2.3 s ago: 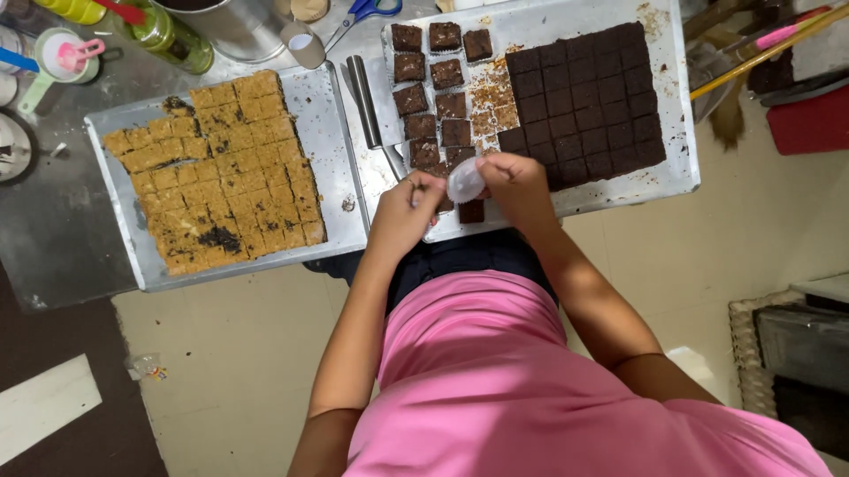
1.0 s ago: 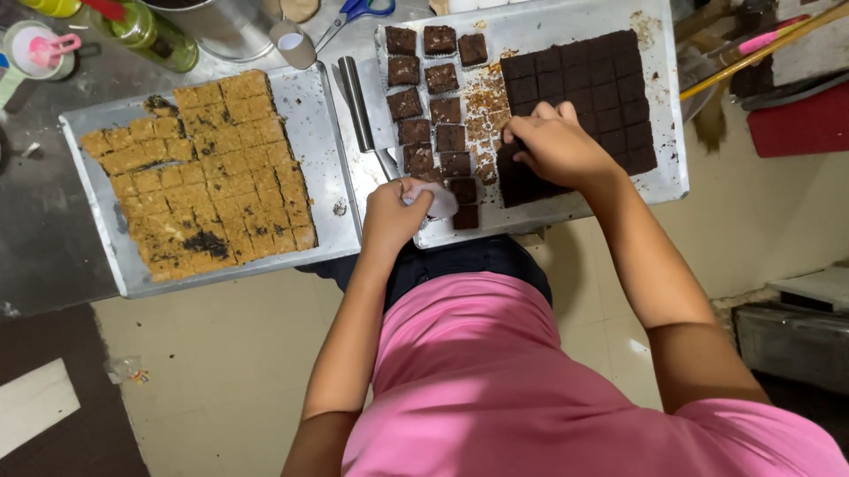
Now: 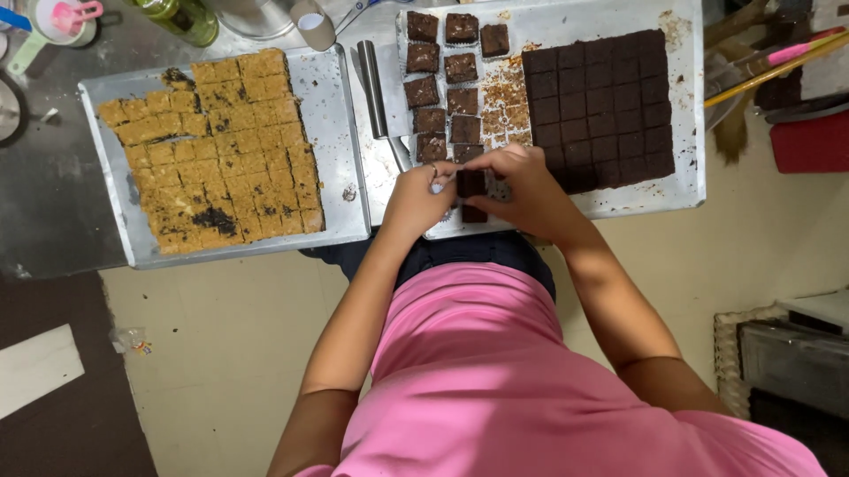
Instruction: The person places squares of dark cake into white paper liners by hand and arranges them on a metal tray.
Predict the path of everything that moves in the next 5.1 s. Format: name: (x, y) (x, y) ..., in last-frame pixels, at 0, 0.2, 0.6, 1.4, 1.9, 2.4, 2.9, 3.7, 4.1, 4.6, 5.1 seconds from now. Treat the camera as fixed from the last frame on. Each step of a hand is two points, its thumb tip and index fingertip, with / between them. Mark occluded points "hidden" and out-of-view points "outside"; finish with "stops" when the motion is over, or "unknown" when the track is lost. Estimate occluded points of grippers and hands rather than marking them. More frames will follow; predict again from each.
stack of white paper liners: (439, 184) (445, 208) (443, 210) (424, 213) (418, 207) (427, 197) (434, 197) (411, 192) (405, 181) (424, 185) (420, 179)
dark cake square: (471, 183) (471, 178) (464, 190) (500, 137) (497, 72) stops
white paper liner: (451, 183) (459, 192) (456, 173) (486, 134) (490, 113) (496, 87) stops
white paper liner: hidden hidden hidden hidden hidden hidden (440, 190) (429, 183) (417, 176) (437, 183) (433, 177)
left hand: (454, 181)/(460, 170) (454, 182)/(466, 171) (449, 170)/(468, 166) (422, 173)/(440, 170) (424, 207)/(432, 184) (435, 193)/(440, 183) (439, 189)/(436, 183) (417, 184)/(416, 193) (411, 181)/(411, 170) (426, 180)/(433, 174) (425, 179)/(431, 169)
right hand: (471, 206)/(469, 173) (474, 201)/(471, 169) (468, 210)/(462, 178) (496, 156)/(495, 119) (501, 91)/(490, 43) (434, 211)/(438, 175) (450, 188)/(448, 179) (444, 191)/(453, 160) (511, 171)/(523, 145) (512, 180)/(513, 150) (515, 199)/(503, 148)

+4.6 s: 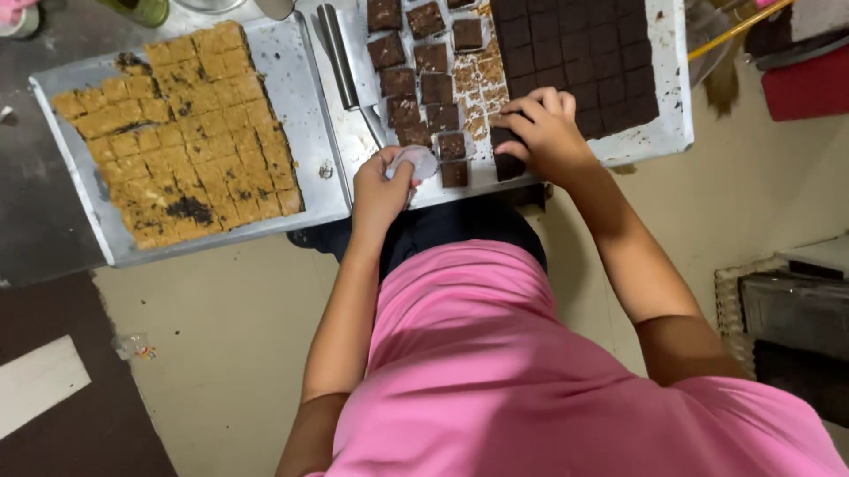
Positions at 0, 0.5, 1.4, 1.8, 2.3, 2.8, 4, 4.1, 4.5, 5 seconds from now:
stack of white paper liners: (407, 167) (403, 160) (416, 162) (412, 155) (407, 141) (425, 136) (422, 137) (425, 129) (430, 156) (430, 176)
dark cake square: (504, 136) (501, 129) (505, 133) (510, 122) (510, 92) (471, 101) (441, 108) (447, 102) (443, 131) (440, 138)
white paper liner: (421, 163) (416, 158) (424, 161) (425, 150) (426, 134) (432, 129) (437, 138) (441, 130) (432, 114) (428, 135)
left hand: (409, 161)/(416, 154) (408, 160)/(414, 149) (415, 156)/(415, 158) (416, 147)/(420, 154) (415, 140)/(412, 137) (426, 140)/(428, 151) (429, 131)/(444, 132) (431, 126)/(441, 128) (426, 120)/(439, 141) (426, 150)/(431, 112)
right hand: (498, 154)/(497, 123) (503, 174)/(486, 121) (504, 158)/(500, 119) (507, 132)/(509, 113) (541, 78)/(507, 73) (482, 99)/(469, 74) (445, 136)/(445, 94) (449, 129)/(451, 90) (452, 150)/(441, 117) (448, 159)/(431, 127)

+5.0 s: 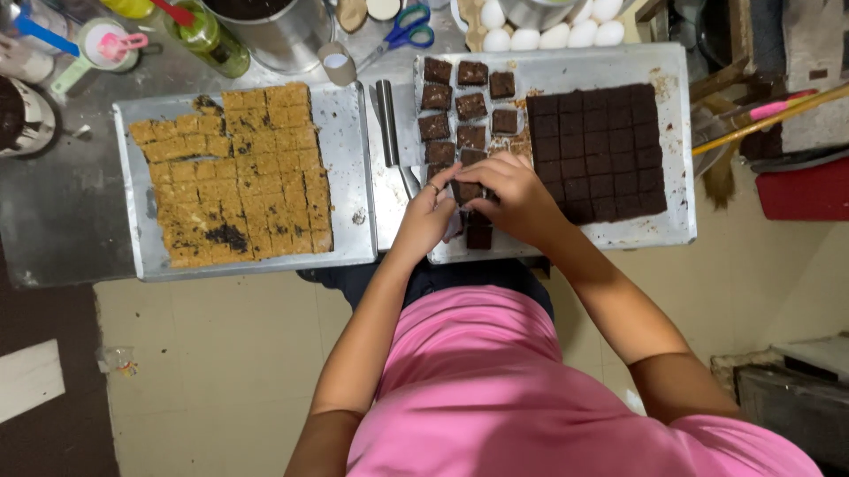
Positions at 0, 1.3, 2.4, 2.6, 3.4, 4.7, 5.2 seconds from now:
stack of white paper liners: (451, 223) (445, 209) (434, 205) (431, 202) (449, 200) (457, 192) (455, 186)
dark cake square: (468, 189) (504, 146) stops
dark cake square: hidden hidden hidden (527, 206) (527, 177) (523, 161) (497, 173)
white paper liner: (456, 186) (512, 141) stops
white paper liner: hidden hidden (458, 201) (449, 202) (466, 202) (475, 189) (468, 181)
left hand: (451, 199)/(459, 167) (461, 212)/(463, 191) (443, 199)/(442, 196) (438, 188)/(436, 197) (458, 191)/(453, 194) (463, 185)/(456, 182) (453, 186)/(465, 180)
right hand: (472, 208)/(462, 179) (467, 193)/(474, 161) (480, 213)/(487, 179) (530, 231)/(524, 167) (518, 195)/(527, 160) (523, 171)/(514, 150) (489, 193)/(501, 152)

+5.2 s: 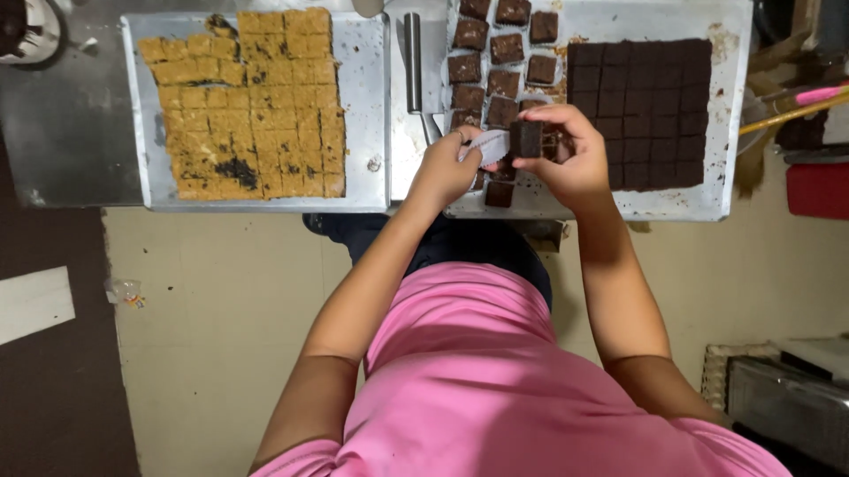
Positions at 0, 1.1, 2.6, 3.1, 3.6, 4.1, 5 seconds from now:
stack of white paper liners: (478, 150) (475, 189) (481, 171) (480, 163) (483, 162) (485, 161) (499, 148)
dark cake square: (527, 139) (502, 156) (544, 142) stops
dark cake square: (586, 172) (586, 172) (586, 172) (587, 175) (588, 177) (587, 182) (581, 145)
white paper liner: (492, 146) (492, 139) (532, 141) (539, 148) (545, 155) (545, 155) hidden
white paper liner: hidden hidden hidden (489, 160) (505, 163) (507, 162) (522, 149)
left hand: (475, 149)/(489, 144) (486, 139)/(505, 147) (496, 175)/(500, 168) (502, 164)/(496, 155) (496, 158)/(492, 154) (497, 156)/(494, 155) (512, 146)/(511, 141)
right hand: (515, 160)/(534, 116) (499, 186)/(501, 140) (524, 160)/(539, 130) (503, 165)/(506, 156) (574, 207)/(592, 166) (560, 216)/(582, 179) (591, 148)/(582, 130)

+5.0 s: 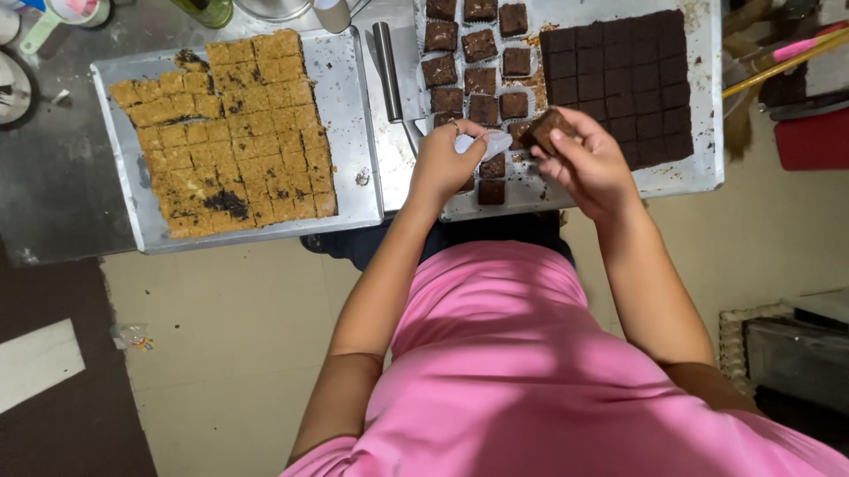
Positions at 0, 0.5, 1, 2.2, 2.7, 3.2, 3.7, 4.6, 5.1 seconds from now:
stack of white paper liners: (471, 143) (463, 151) (470, 164) (476, 178) (477, 174) (476, 177) (473, 182) (462, 168) (452, 162)
dark cake square: (548, 131) (495, 144) (503, 152) (504, 149) (507, 151) (508, 156) (506, 154) (520, 161) (518, 158)
white paper liner: (494, 142) (472, 153) (489, 134) (493, 137) (493, 138) (497, 136) (493, 145) (521, 177) (520, 174)
left hand: (483, 140)/(481, 135) (480, 146)/(488, 135) (481, 130)/(489, 130) (483, 135)/(497, 151) (484, 135)/(492, 150) (484, 134)/(492, 146) (480, 136)/(496, 149) (476, 168)/(479, 143) (480, 159)/(470, 154)
right hand: (560, 132)/(550, 115) (502, 159)/(501, 123) (507, 162)/(505, 131) (502, 186)/(493, 131) (511, 177)/(498, 130) (509, 181)/(493, 134) (513, 197)/(480, 121) (524, 196)/(516, 139) (467, 186)/(476, 159)

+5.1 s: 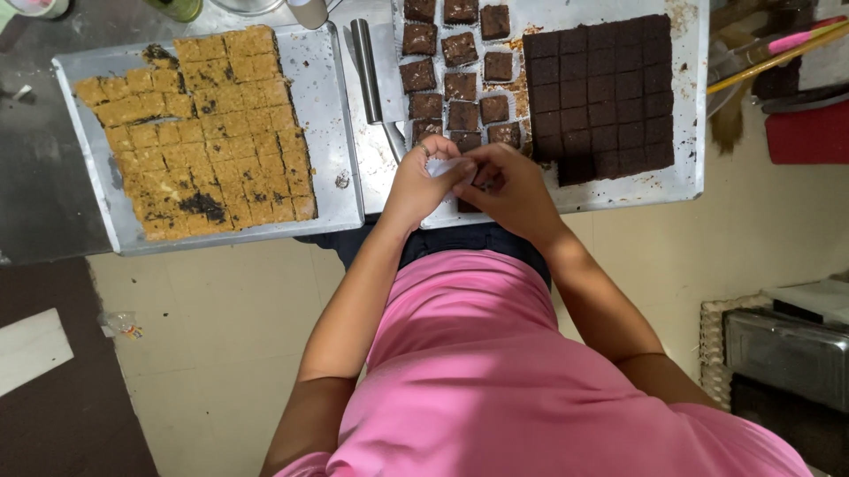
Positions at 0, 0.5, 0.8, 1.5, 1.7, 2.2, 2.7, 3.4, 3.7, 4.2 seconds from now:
stack of white paper liners: (442, 168) (451, 167) (458, 167) (458, 162) (455, 159) (448, 162) (459, 168) (457, 170) (451, 183) (459, 210)
dark cake square: (576, 170) (576, 170) (575, 165) (568, 159) (565, 156) (558, 152) (560, 135) (499, 171) (488, 183) (493, 203)
white paper liner: hidden (472, 165) (477, 165) (475, 156) (472, 155) (464, 157) (477, 166) (462, 173) (459, 192) (474, 219)
left hand: (470, 165)/(460, 159) (460, 167)/(465, 161) (467, 158)/(466, 163) (465, 158)/(469, 160) (462, 158)/(465, 160) (455, 160)/(463, 152) (466, 169)/(465, 150) (469, 168)/(476, 156) (467, 183)/(479, 173) (473, 217)/(479, 198)
right hand: (457, 193)/(466, 166) (497, 154)/(501, 152) (566, 194)/(574, 150) (528, 169)/(561, 126) (529, 177)/(554, 130) (535, 171)/(562, 137) (577, 146)/(573, 115) (503, 194)/(505, 151) (500, 202)/(497, 166) (503, 231)/(517, 187)

